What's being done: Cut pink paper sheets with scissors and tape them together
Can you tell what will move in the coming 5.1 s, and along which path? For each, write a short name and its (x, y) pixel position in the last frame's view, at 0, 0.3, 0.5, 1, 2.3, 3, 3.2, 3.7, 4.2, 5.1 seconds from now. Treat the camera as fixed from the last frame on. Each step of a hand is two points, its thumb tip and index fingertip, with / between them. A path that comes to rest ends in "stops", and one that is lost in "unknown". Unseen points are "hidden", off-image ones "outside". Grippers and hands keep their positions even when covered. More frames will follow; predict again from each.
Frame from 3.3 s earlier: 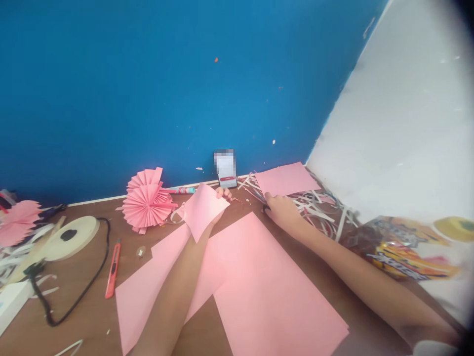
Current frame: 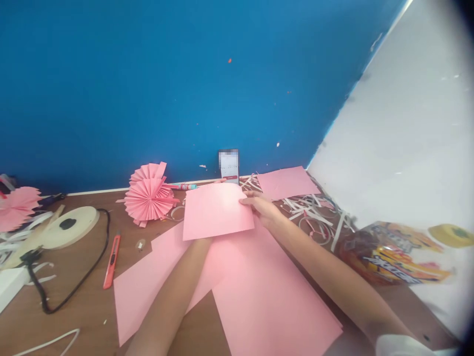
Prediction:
small pink paper sheet: (218, 211) (230, 230) (242, 240) (235, 237) (232, 247) (236, 250) stops
right hand: (241, 202)/(243, 194) (250, 207)/(246, 199) (250, 208)/(243, 202) (284, 190)/(283, 186) (286, 193)/(284, 189) (291, 192)/(290, 188) (290, 189)/(290, 186) (286, 185)/(282, 183) (229, 226)/(221, 220) (291, 182)/(299, 176)

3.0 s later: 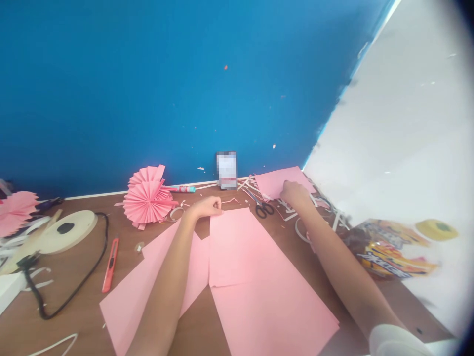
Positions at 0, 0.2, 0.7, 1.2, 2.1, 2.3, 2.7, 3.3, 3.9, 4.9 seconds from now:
small pink paper sheet: (281, 181) (282, 181) (285, 179) (284, 185) (279, 183) (279, 184) (279, 183) (274, 154) (250, 189) (222, 170)
left hand: (223, 213)/(219, 211) (224, 213)/(219, 211) (204, 184)/(204, 183) (319, 251)/(316, 252) (253, 222)/(250, 221) (262, 228)/(256, 230) (264, 215)/(263, 217) (248, 193)/(251, 191) (244, 178)/(246, 178) (217, 172)/(215, 173)
right hand: (288, 192)/(287, 188) (287, 190)/(287, 187) (283, 186)/(280, 184) (228, 227)/(220, 221) (288, 183)/(296, 177) (289, 181)/(301, 176) (297, 180)/(305, 175) (299, 154)/(291, 151) (278, 166)/(269, 158) (256, 198)/(253, 201)

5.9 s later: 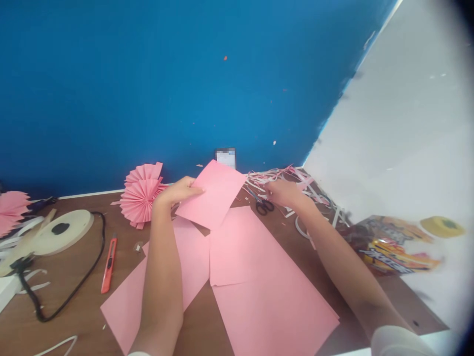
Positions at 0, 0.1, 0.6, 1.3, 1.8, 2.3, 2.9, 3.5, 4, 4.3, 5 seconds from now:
small pink paper sheet: (213, 194) (212, 201) (214, 193) (216, 193) (225, 206) (226, 225) (222, 225) (227, 232) (228, 237) (228, 242) (229, 256)
black-handled scissors: (261, 202) (261, 202) (261, 202) (261, 202) (261, 202) (261, 202) (258, 199) (256, 196) (246, 196) (243, 194) (241, 190)
left hand: (207, 194)/(206, 194) (207, 197)/(208, 196) (209, 190)/(210, 192) (209, 189)/(211, 190) (210, 191)/(212, 182) (225, 201)/(226, 195) (215, 203)/(215, 200) (222, 209)/(225, 206) (225, 211)/(224, 210) (227, 208)/(224, 212) (220, 185)/(221, 187)
right hand: (275, 194)/(273, 194) (285, 179)/(283, 171) (268, 181)/(268, 179) (246, 182)/(244, 188) (244, 192)/(246, 194) (242, 201)/(246, 206) (264, 205)/(262, 200) (265, 199)/(260, 193) (252, 200)/(246, 199) (252, 198)/(245, 196) (250, 197)/(240, 190)

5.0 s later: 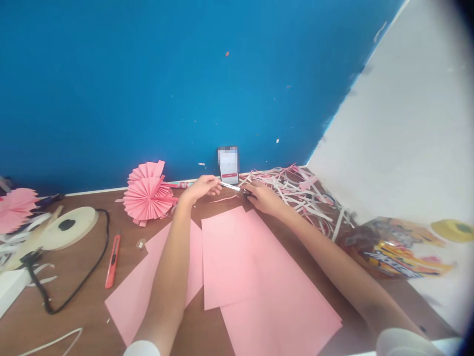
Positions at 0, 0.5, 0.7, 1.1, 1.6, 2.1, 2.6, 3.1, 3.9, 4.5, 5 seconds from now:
small pink paper sheet: (230, 256) (230, 256) (230, 256) (230, 256) (230, 256) (227, 256) (228, 254) (229, 225) (233, 211) (236, 179) (242, 184)
black-handled scissors: (241, 190) (241, 195) (244, 194) (247, 196) (253, 194) (258, 182) (256, 182) (248, 189) (252, 187) (264, 168) (267, 171)
left hand: (221, 183)/(222, 186) (225, 190)/(224, 194) (222, 185)/(223, 185) (221, 183)/(223, 179) (217, 185)/(219, 178) (236, 220)/(235, 210) (232, 216)/(234, 211) (222, 191)/(221, 191) (221, 195)/(225, 190) (228, 191)/(229, 184) (238, 194)/(236, 189)
right hand: (251, 196)/(242, 189) (251, 198)/(241, 194) (253, 199)/(244, 196) (255, 201)/(247, 195) (263, 199)/(254, 193) (264, 188)/(259, 180) (262, 190)/(257, 181) (249, 198)/(247, 190) (249, 197)/(243, 186) (258, 176)/(262, 166) (260, 176)/(264, 171)

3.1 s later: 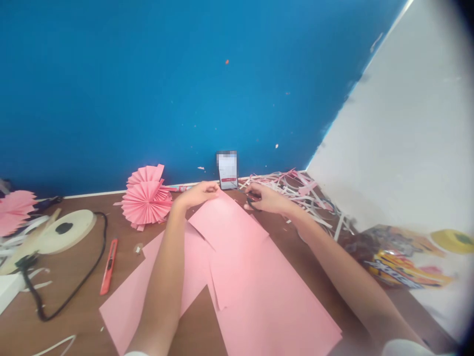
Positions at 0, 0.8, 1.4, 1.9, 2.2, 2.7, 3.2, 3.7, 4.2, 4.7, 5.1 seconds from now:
small pink paper sheet: (228, 230) (232, 217) (236, 184) (242, 189) (233, 188) (224, 186) stops
black-handled scissors: (247, 196) (249, 193) (264, 174) (266, 178) (265, 199) (264, 221) (266, 219) stops
left hand: (221, 196)/(221, 196) (221, 201)/(225, 196) (227, 196)/(229, 189) (238, 199)/(236, 194) (229, 197)/(227, 195) (223, 194)/(219, 193) stops
right hand: (249, 204)/(246, 196) (248, 203)/(243, 191) (257, 182)/(261, 171) (259, 182)/(264, 176) (261, 203)/(264, 199) (259, 223)/(261, 219) stops

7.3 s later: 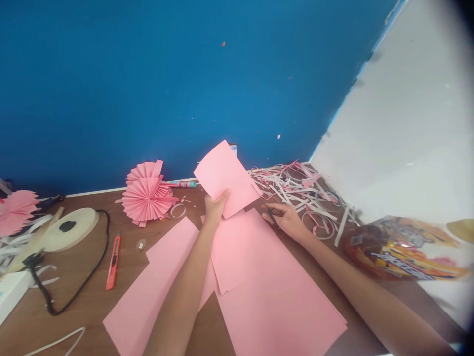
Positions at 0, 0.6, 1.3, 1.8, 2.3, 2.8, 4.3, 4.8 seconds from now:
small pink paper sheet: (226, 179) (231, 182) (237, 184) (236, 184) (234, 183) (236, 184) (246, 191) (246, 191)
left hand: (230, 190)/(224, 187) (237, 194)/(230, 188) (241, 197)/(235, 189) (241, 197)/(235, 190) (241, 197)/(233, 189) (240, 199)/(234, 189) (247, 206)/(240, 192) (248, 207)/(241, 192)
right hand: (265, 215)/(261, 208) (265, 216)/(265, 212) (267, 214)/(269, 192) (266, 214)/(269, 213) (264, 214)/(268, 214) (265, 215)/(264, 205) (267, 212)/(267, 207) (266, 212)/(269, 210)

